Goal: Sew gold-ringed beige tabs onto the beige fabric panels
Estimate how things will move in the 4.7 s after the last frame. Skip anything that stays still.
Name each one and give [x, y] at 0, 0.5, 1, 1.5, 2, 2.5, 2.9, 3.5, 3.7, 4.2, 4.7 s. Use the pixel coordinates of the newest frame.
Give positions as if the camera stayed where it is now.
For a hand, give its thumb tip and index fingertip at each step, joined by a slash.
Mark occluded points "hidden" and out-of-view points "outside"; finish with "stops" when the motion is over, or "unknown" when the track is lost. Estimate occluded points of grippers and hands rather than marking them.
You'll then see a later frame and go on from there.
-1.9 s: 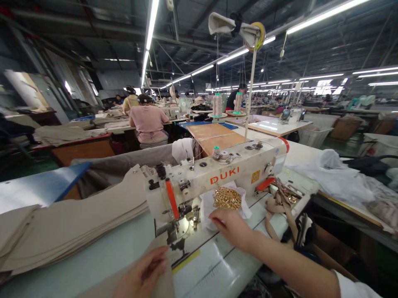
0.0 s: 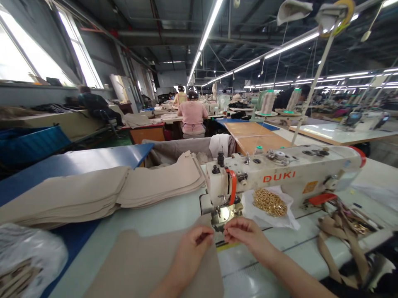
small beige fabric tab: [207, 236] [211, 234] [217, 241] [212, 233] [212, 231] [212, 241] [216, 242] [215, 238] [213, 237] [214, 234] [214, 233]
small gold ring: [225, 229] [222, 231] [221, 240] [214, 233] [215, 231] [214, 240] [218, 242] [217, 238] [215, 237] [216, 234] [216, 233]
left hand: [212, 237]/[215, 237] [212, 237]/[214, 238] [218, 239]/[216, 240] [213, 230]/[211, 235] [214, 234]/[213, 232] [214, 245]/[211, 245] [216, 249]/[211, 245] [217, 241]/[211, 239] [214, 240]/[208, 238] [214, 238]/[214, 235] [215, 237]/[217, 241]
right hand: [227, 231]/[225, 232] [225, 234]/[222, 236] [220, 238]/[219, 236] [214, 235]/[215, 236] [215, 231]/[217, 231] [213, 247]/[214, 242] [219, 242]/[221, 250] [219, 236]/[220, 244] [219, 238]/[218, 245] [219, 237]/[217, 240] [220, 235]/[214, 240]

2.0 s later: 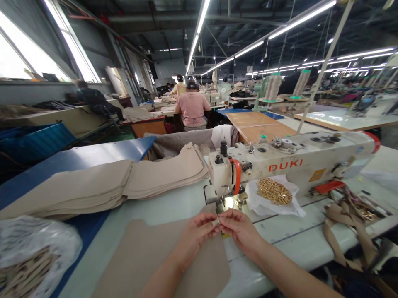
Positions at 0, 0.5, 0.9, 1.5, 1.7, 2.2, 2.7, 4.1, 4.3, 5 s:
small beige fabric tab: [216, 220] [216, 229] [220, 230] [218, 226] [217, 225] [217, 223] [218, 222] [218, 215] [217, 214] hidden
small gold ring: [218, 219] [218, 228] [221, 229] [220, 226] [219, 225] [219, 223] [219, 222] hidden hidden hidden
left hand: [217, 223]/[216, 221] [218, 233]/[215, 233] [220, 237]/[215, 233] [220, 229]/[214, 227] [218, 228]/[212, 226] [218, 226]/[218, 224] [218, 226]/[220, 229] [217, 222]/[221, 226] stops
right hand: [219, 220]/[221, 220] [217, 234]/[218, 230] [223, 229]/[225, 237] [223, 225]/[224, 231] [223, 226]/[222, 233] [223, 225]/[221, 228] [223, 224]/[218, 228] [220, 218]/[221, 224] [220, 218]/[221, 224] [227, 243]/[226, 238]

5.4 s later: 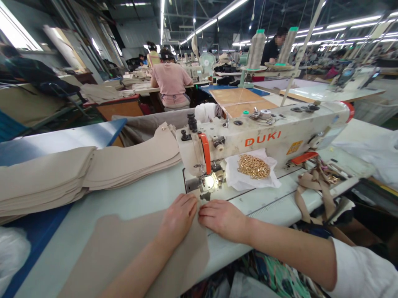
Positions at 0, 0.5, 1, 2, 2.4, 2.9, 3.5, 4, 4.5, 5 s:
beige fabric panel: [141, 252] [142, 251] [141, 252] [154, 240] [157, 229] [156, 227] [157, 229] [155, 233] [153, 227] [154, 230]
left hand: [197, 202]/[200, 206] [199, 202]/[201, 207] [199, 202]/[201, 207] [200, 196]/[205, 196] [203, 188]/[208, 188] [203, 186]/[207, 186] [203, 185]/[206, 186] [200, 194]/[204, 186] stops
right hand: [202, 225]/[201, 223] [202, 224]/[201, 224] [202, 223]/[200, 222] [205, 206]/[205, 205] [207, 197]/[208, 196] [207, 195]/[207, 195] [207, 194]/[206, 194] [207, 201]/[206, 199] stops

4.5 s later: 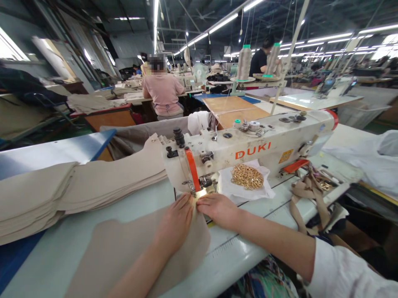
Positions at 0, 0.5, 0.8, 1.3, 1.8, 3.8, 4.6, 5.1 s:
beige fabric panel: [140, 253] [141, 258] [140, 258] outside [14, 154] hidden hidden hidden
beige fabric panel: hidden hidden hidden hidden hidden outside [98, 295] [108, 294]
left hand: [191, 209]/[196, 201] [192, 208]/[196, 199] [191, 210]/[195, 200] [181, 286]/[181, 245] outside/[2, 190] outside unknown
right hand: [200, 213]/[200, 213] [200, 215]/[199, 213] [200, 216]/[199, 215] [196, 245]/[189, 241] [198, 238]/[186, 239] [182, 278]/[162, 287] outside/[165, 281] [183, 286]/[174, 273]

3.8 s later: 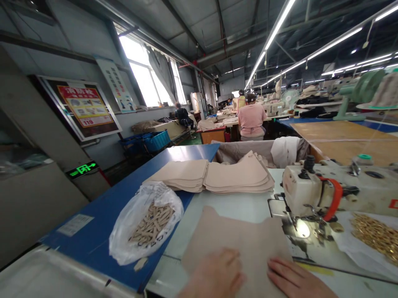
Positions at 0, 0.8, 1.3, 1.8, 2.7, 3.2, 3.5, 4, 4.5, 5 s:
beige fabric panel: [236, 248] [239, 240] [243, 244] stops
small beige fabric tab: hidden hidden hidden hidden [259, 220] [297, 247] [295, 246] [295, 247] [293, 253] [298, 255]
small gold ring: hidden hidden hidden hidden [356, 218] [307, 247] [300, 246] [297, 246] [295, 253] [307, 256]
right hand: [287, 284]/[267, 276] outside/[269, 273] [287, 292]/[275, 273] [358, 210]/[353, 210] [356, 219]/[352, 220] [311, 245]/[304, 245] [302, 249]/[296, 248] [303, 256]/[296, 253] [299, 259]/[302, 260] [307, 255]/[309, 260]

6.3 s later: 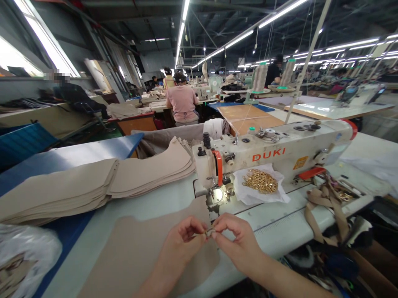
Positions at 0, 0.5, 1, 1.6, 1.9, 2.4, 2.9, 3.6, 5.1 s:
small beige fabric tab: [209, 233] [210, 234] [210, 231] [207, 215] [201, 210] [203, 211] [205, 209] hidden hidden
small gold ring: [206, 234] [208, 234] [208, 232] [204, 216] [198, 211] [200, 213] hidden hidden hidden
left hand: [209, 236]/[201, 238] [207, 235]/[205, 235] [208, 233]/[205, 236] [195, 215]/[198, 206] [197, 223]/[201, 203] [200, 221]/[204, 211] [204, 212]/[207, 219] [204, 212]/[207, 217] [207, 211]/[209, 213]
right hand: [215, 235]/[215, 243] [212, 236]/[217, 233] [214, 232]/[211, 235] [210, 216]/[209, 216] [205, 213]/[203, 214] [208, 214]/[206, 215] [208, 212]/[207, 214] [224, 241]/[218, 239] [210, 237]/[211, 238]

